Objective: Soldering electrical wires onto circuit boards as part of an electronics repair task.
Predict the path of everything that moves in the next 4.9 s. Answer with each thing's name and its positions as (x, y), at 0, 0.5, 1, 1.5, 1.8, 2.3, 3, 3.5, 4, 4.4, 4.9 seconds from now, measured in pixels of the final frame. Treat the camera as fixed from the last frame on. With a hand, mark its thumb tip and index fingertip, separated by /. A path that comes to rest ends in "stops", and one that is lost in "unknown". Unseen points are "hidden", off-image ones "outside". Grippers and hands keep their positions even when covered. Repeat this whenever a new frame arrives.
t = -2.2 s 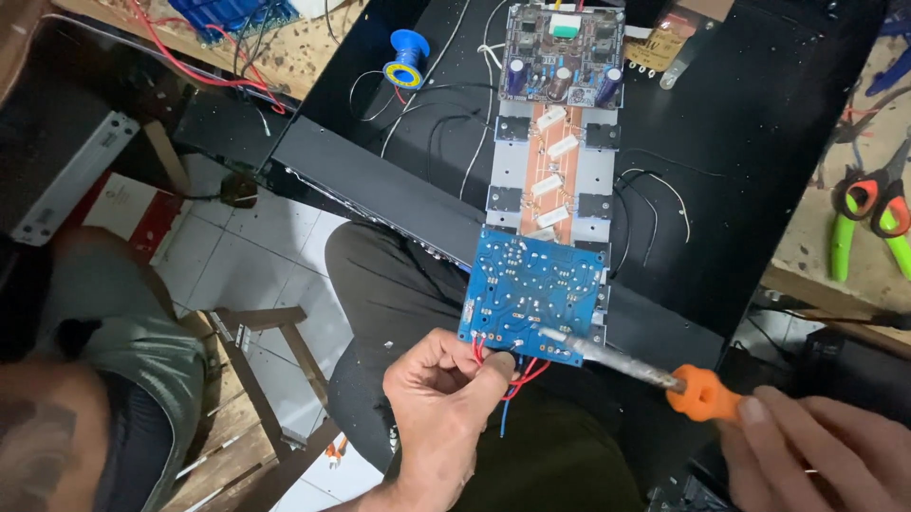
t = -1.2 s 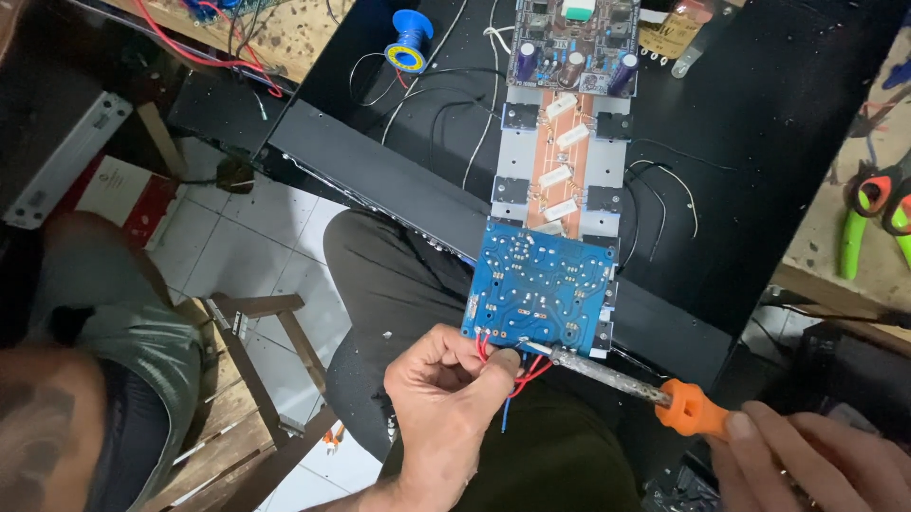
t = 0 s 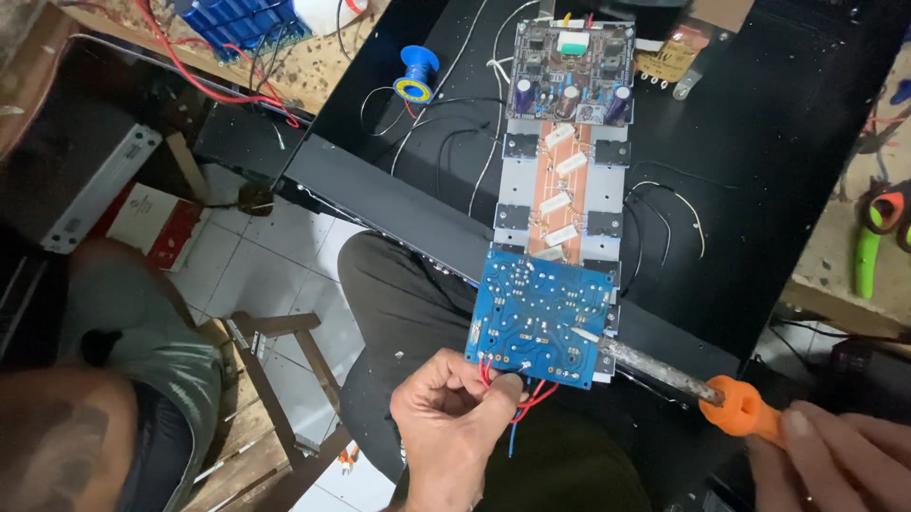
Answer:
orange-handled soldering iron: (722, 400) (722, 398) (713, 382) (717, 386) (720, 375) (689, 287) (601, 272) (586, 242) (613, 219) (671, 233) (904, 304)
blue circuit board: (539, 320) (541, 319) (537, 318) (539, 317) (532, 321) (532, 321) (530, 330) (529, 323) (540, 355) (564, 348) (627, 361)
left hand: (513, 378)/(485, 401) (515, 381)/(490, 401) (511, 377)/(486, 402) (477, 378)/(486, 394) (422, 370)/(434, 348) (447, 337)/(476, 296) (467, 293)/(489, 265) (459, 308)/(486, 259) (504, 383)/(561, 286) (572, 361)/(572, 296) (630, 382)/(636, 294)
right hand: (754, 446)/(780, 422) (760, 440)/(791, 415) (760, 434)/(758, 425) (764, 451)/(766, 436) (755, 423)/(788, 389) (703, 335)/(736, 310) (613, 322)/(627, 291) (582, 302)/(610, 317) (579, 295)/(587, 275) (620, 296)/(623, 326) (719, 329)/(703, 313)

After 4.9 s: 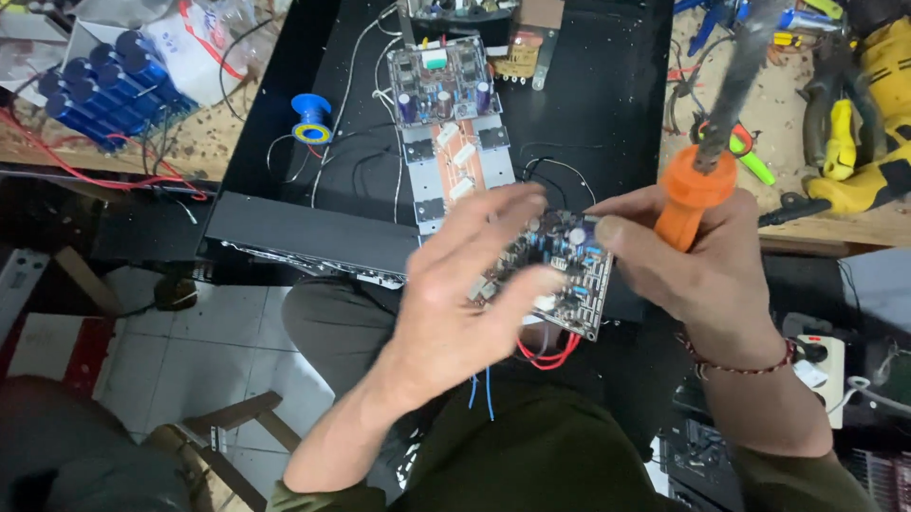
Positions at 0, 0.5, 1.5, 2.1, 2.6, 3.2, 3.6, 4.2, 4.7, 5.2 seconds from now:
orange-handled soldering iron: (705, 159) (631, 114) (632, 104) (620, 108) (550, 143) (494, 175) (538, 183) (632, 150) (704, 165) (692, 162)
blue circuit board: (552, 273) (496, 272) (511, 255) (511, 260) (507, 271) (486, 270) (504, 262) (541, 259) (613, 275) (634, 290)
blue wires: (483, 391) (483, 391) (483, 391) (479, 360) (477, 376) (467, 376) (474, 351) (484, 350) (550, 348) (568, 361)
left hand: (548, 268)/(533, 206) (418, 340)/(408, 280) (492, 411)/(500, 402) (475, 375)/(480, 367) (463, 342)/(459, 321) (455, 323)/(449, 310) (474, 322)/(468, 308) (488, 357)/(490, 350) (547, 358)/(545, 348) (547, 363)/(564, 359)
right hand: (605, 222)/(594, 218) (566, 196)/(552, 203) (563, 191)/(535, 184) (564, 192)/(536, 192) (527, 206)/(543, 241) (489, 224)/(538, 243) (528, 224)/(574, 249) (576, 217)/(572, 211) (638, 239)/(623, 212) (644, 235)/(638, 208)

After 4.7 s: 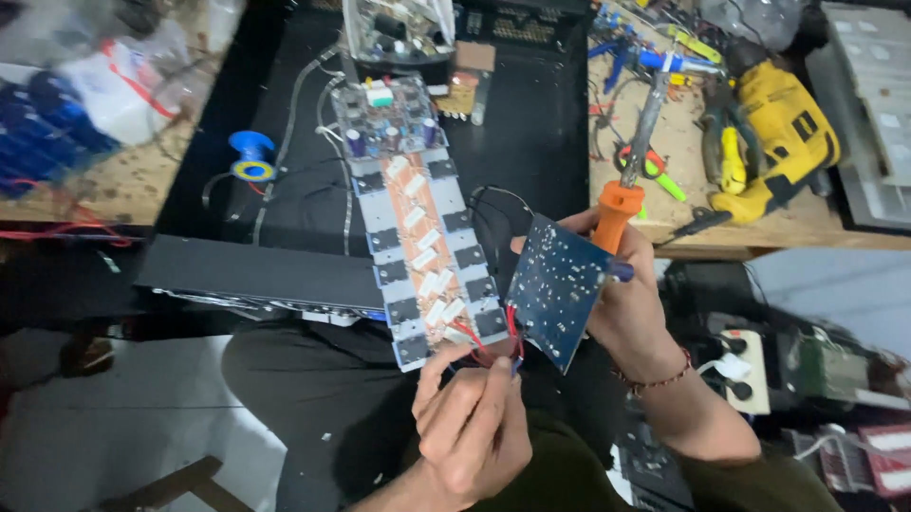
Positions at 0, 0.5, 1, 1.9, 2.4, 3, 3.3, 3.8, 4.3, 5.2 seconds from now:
orange-handled soldering iron: (625, 185) (614, 184) (582, 162) (507, 145) (541, 176) (480, 160) (428, 168) (459, 179) (556, 189) (599, 301)
blue circuit board: (559, 289) (579, 301) (564, 292) (530, 268) (542, 274) (492, 288) (456, 278) (465, 272) (478, 267) (478, 267)
blue wires: (510, 364) (527, 376) (525, 372) (520, 338) (519, 325) (451, 386) (448, 338) (460, 332) (466, 326) (474, 326)
left hand: (507, 375)/(505, 364) (508, 379)/(524, 373) (499, 376)/(514, 372) (516, 338)/(517, 340) (527, 335)/(530, 334) (457, 412)/(458, 405) (457, 353)/(456, 344) (467, 344)/(470, 329) (481, 349)/(478, 329) (473, 332)/(476, 322)
right hand: (577, 253)/(562, 231) (582, 251)/(574, 226) (557, 240)/(552, 222) (498, 217)/(483, 213) (537, 232)/(527, 222) (486, 225)/(486, 221) (443, 220)/(439, 217) (466, 219)/(489, 221) (593, 230)/(589, 174) (648, 307)/(619, 273)

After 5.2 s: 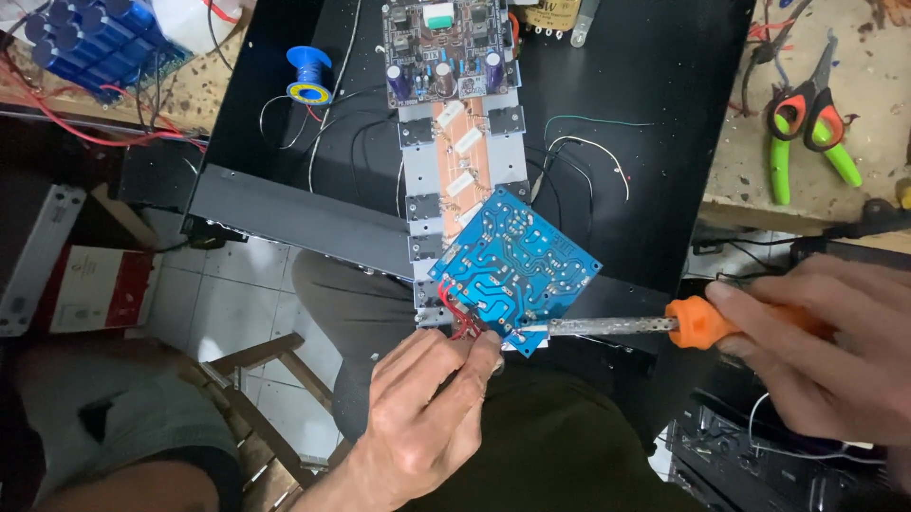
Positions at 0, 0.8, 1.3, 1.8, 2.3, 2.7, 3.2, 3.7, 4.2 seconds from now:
orange-handled soldering iron: (675, 324) (672, 325) (671, 326) (670, 330) (674, 338) (675, 340) (678, 342) (680, 342) (704, 336)
right hand: (742, 347)/(714, 298) (733, 352)/(708, 295) (728, 354)/(709, 300) (730, 371)/(708, 311) (747, 392)/(720, 326) (746, 386)/(726, 328) (752, 395)/(727, 332) (748, 395)/(729, 332) (765, 372)/(766, 319)

